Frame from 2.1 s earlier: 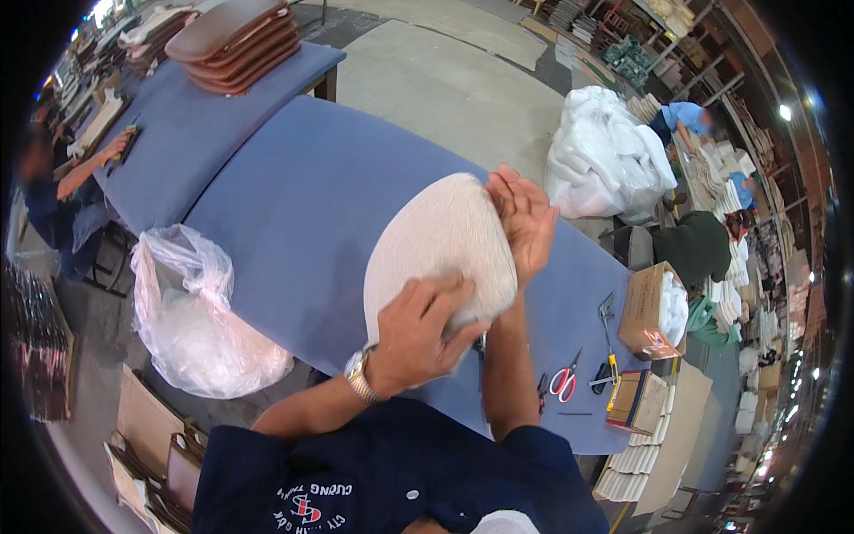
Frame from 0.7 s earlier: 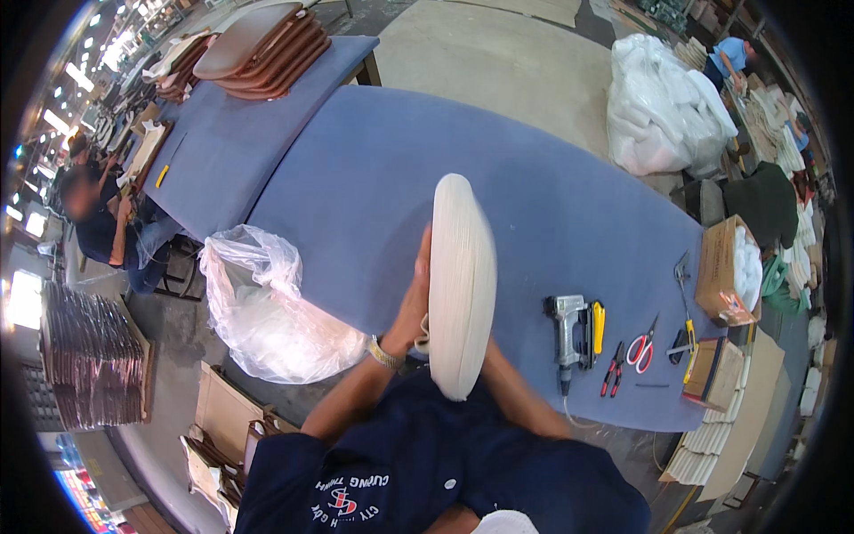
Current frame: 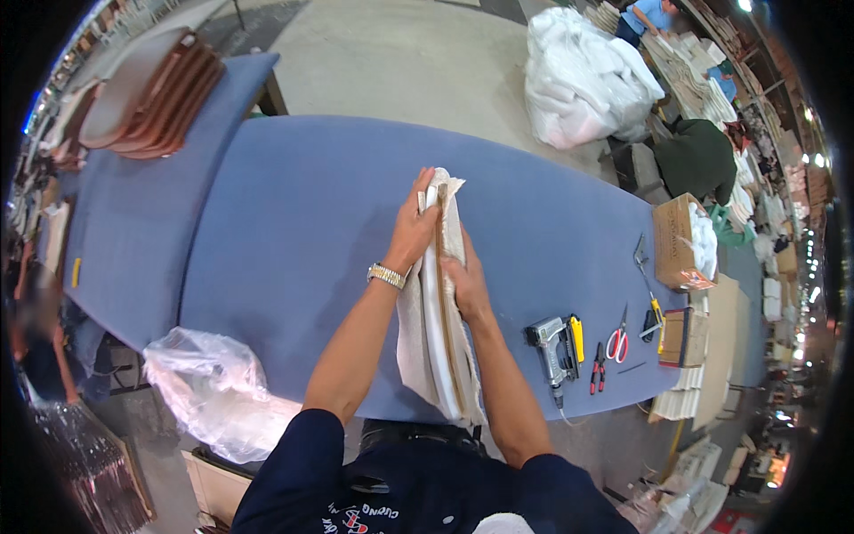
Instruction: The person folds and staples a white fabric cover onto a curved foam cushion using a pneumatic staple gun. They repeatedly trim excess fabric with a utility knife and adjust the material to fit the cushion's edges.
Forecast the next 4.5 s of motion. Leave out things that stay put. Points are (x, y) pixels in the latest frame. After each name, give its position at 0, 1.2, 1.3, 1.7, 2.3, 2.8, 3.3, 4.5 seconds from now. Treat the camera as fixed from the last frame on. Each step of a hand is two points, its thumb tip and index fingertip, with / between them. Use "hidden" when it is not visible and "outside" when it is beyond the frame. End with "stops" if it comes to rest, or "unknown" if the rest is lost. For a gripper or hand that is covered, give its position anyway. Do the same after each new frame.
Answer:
curved foam cushion with white fabric cover: (439, 307) (463, 330) (470, 324) (491, 302) (482, 299) (464, 296) (467, 302) (484, 302)
left hand: (440, 203)/(434, 171) (490, 240)/(489, 249) (492, 243)/(490, 249) (494, 251)/(493, 256) (511, 237)/(503, 253) (493, 222)/(493, 244) (494, 254)/(507, 240) (482, 257)/(490, 240)
right hand: (443, 257)/(451, 224) (500, 262)/(504, 264) (503, 254)/(509, 256) (506, 255)/(510, 255) (503, 262)/(510, 256) (477, 276)/(484, 251) (481, 299)/(490, 267) (499, 238)/(478, 239)

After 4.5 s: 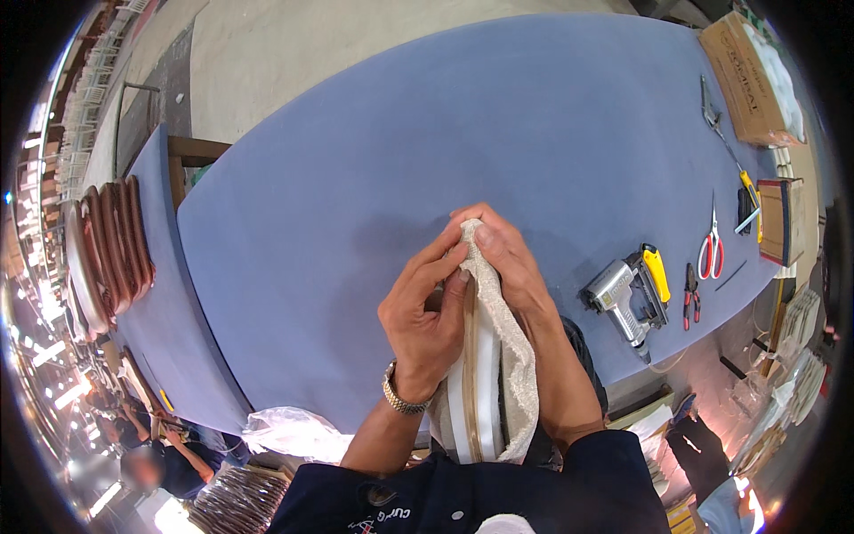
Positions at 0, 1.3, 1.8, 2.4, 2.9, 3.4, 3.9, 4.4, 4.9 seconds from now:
curved foam cushion with white fabric cover: (482, 352) (456, 352) (457, 353) (455, 352) (453, 351) (457, 338) (448, 330) stops
silver pneumatic staple gun: (622, 298) (622, 298) (619, 290) (577, 331) (538, 330) (534, 322) (538, 333) (532, 335) (523, 336)
left hand: (462, 274)/(462, 244) (464, 265)/(488, 243) (469, 287)/(501, 243) (473, 292)/(507, 240) (472, 299)/(510, 234) (500, 175)/(533, 232) (471, 222)/(491, 174) stops
right hand: (477, 229)/(452, 231) (453, 300)/(479, 230) (615, 317)/(640, 276) (567, 344)/(551, 268) (539, 361)/(512, 269) (537, 359)/(508, 263) (530, 377)/(513, 273) (526, 355)/(501, 279) (534, 356)/(486, 277)

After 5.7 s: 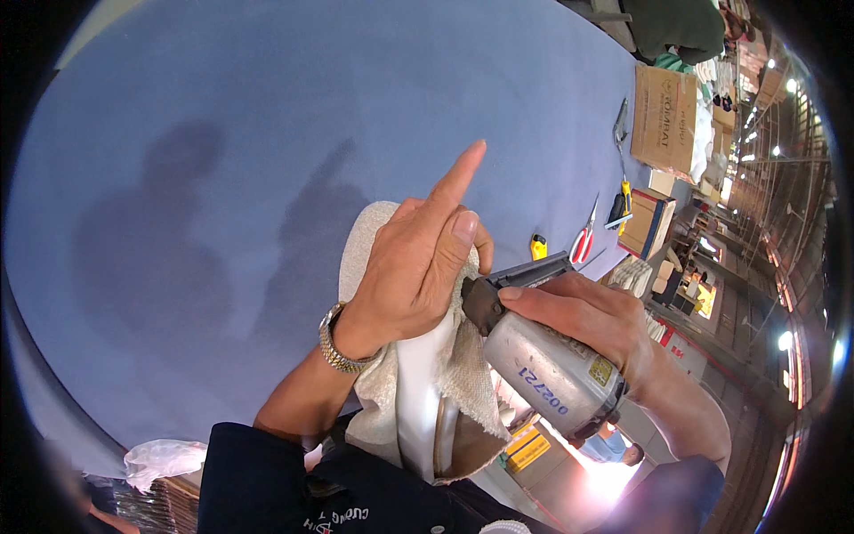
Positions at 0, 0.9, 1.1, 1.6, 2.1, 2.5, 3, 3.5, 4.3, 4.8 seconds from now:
curved foam cushion with white fabric cover: (420, 358) (411, 369) (405, 351) outside outside outside (232, 409) (320, 401) (426, 380) (399, 392)
silver pneumatic staple gun: (544, 355) (556, 278) (512, 243) (510, 261) stops
left hand: (472, 218)/(475, 149) (445, 176)/(465, 141) (435, 156)/(450, 161) unknown
right hand: (536, 361)/(502, 293) (530, 305)/(560, 243) (510, 260)/(532, 227) (693, 484)/(747, 419) (625, 524)/(677, 451) unknown

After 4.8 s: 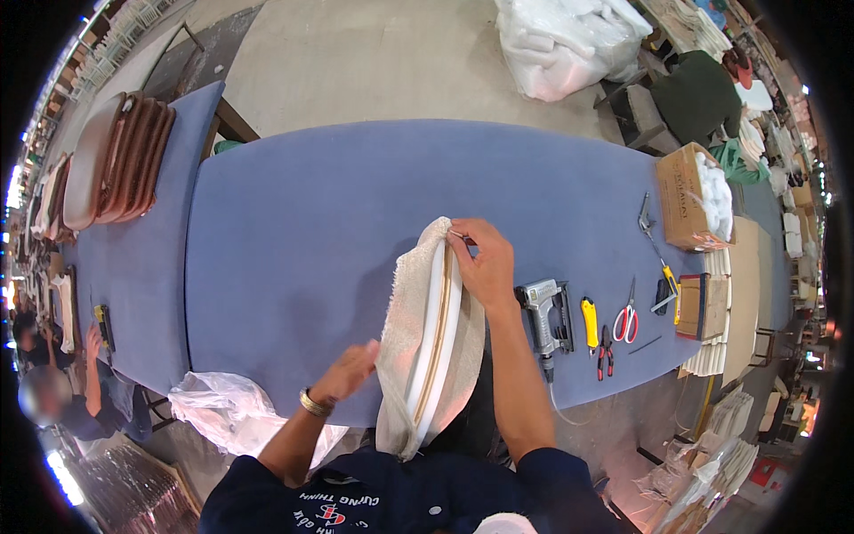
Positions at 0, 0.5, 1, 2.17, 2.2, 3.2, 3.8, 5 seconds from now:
curved foam cushion with white fabric cover: (431, 334) (419, 314) (408, 308) (426, 311) (425, 309) (430, 306) (427, 303) (420, 313)
silver pneumatic staple gun: (544, 320) (544, 320) (544, 320) (550, 308) (552, 305) (506, 280) (503, 286) (484, 259)
left hand: (376, 341)/(393, 362) (452, 207)/(456, 242) (448, 214)/(445, 249) (457, 260)/(467, 217) (458, 261)/(468, 217) (457, 282)/(474, 218) (480, 213)/(471, 252) (464, 199)/(459, 242)
right hand: (452, 236)/(454, 226) (455, 232)/(459, 231) (441, 259)/(444, 262) (546, 325)/(567, 288) (548, 323)/(567, 286) (499, 295)/(477, 239) (500, 294)/(472, 246) (474, 288)/(462, 222)

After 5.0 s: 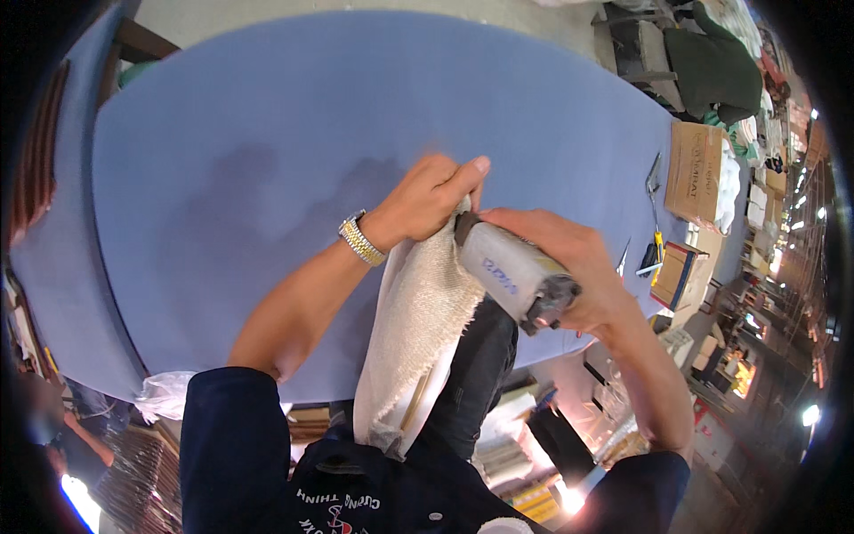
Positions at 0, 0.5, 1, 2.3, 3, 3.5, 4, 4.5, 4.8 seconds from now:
curved foam cushion with white fabric cover: (416, 327) (407, 319) (547, 451) (290, 413) (295, 305) (307, 371) (411, 334) (398, 323) (371, 324)
silver pneumatic staple gun: (514, 271) (542, 269) (537, 285) stops
left hand: (487, 162)/(466, 215) (441, 145)/(446, 199) (657, 503)/(606, 461) (224, 472)/(196, 433) (228, 390)/(249, 370) (254, 388)/(274, 369) (302, 358)/(323, 345) (241, 344)/(228, 310) (279, 341)/(287, 314)
right hand: (504, 325)/(493, 217) (538, 286)/(556, 258) (653, 347)/(657, 268) (357, 327)/(335, 302) (366, 488)/(360, 492) (346, 470)/(330, 480) (366, 429)/(357, 426) (391, 413)/(392, 396) (460, 336)/(490, 300)

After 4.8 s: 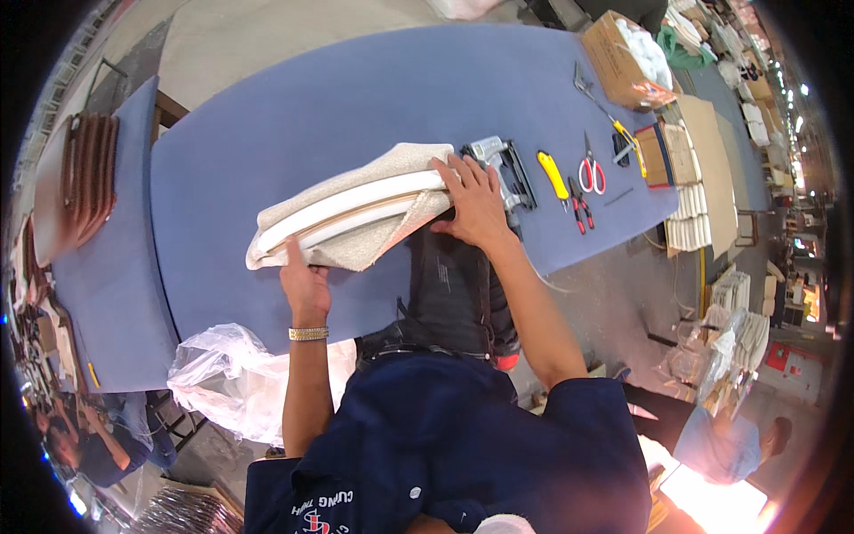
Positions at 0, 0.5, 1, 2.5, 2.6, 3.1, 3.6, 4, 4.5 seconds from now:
curved foam cushion with white fabric cover: (354, 211) (304, 202) (346, 223) (354, 202) (352, 205) (345, 200) stops
yellow utility knife: (552, 175) (552, 175) (551, 169) (292, 112) (299, 115) (288, 128) (295, 128) stops
left hand: (284, 240)/(295, 232) (219, 179)/(235, 173) (300, 183)/(315, 190) (311, 130)/(297, 111) (315, 138)/(291, 109) (308, 146)/(285, 122) (309, 157)/(293, 127) stops
right hand: (438, 219)/(437, 162) (384, 300)/(391, 277) (550, 177)/(563, 159) (329, 120)/(322, 109) stops

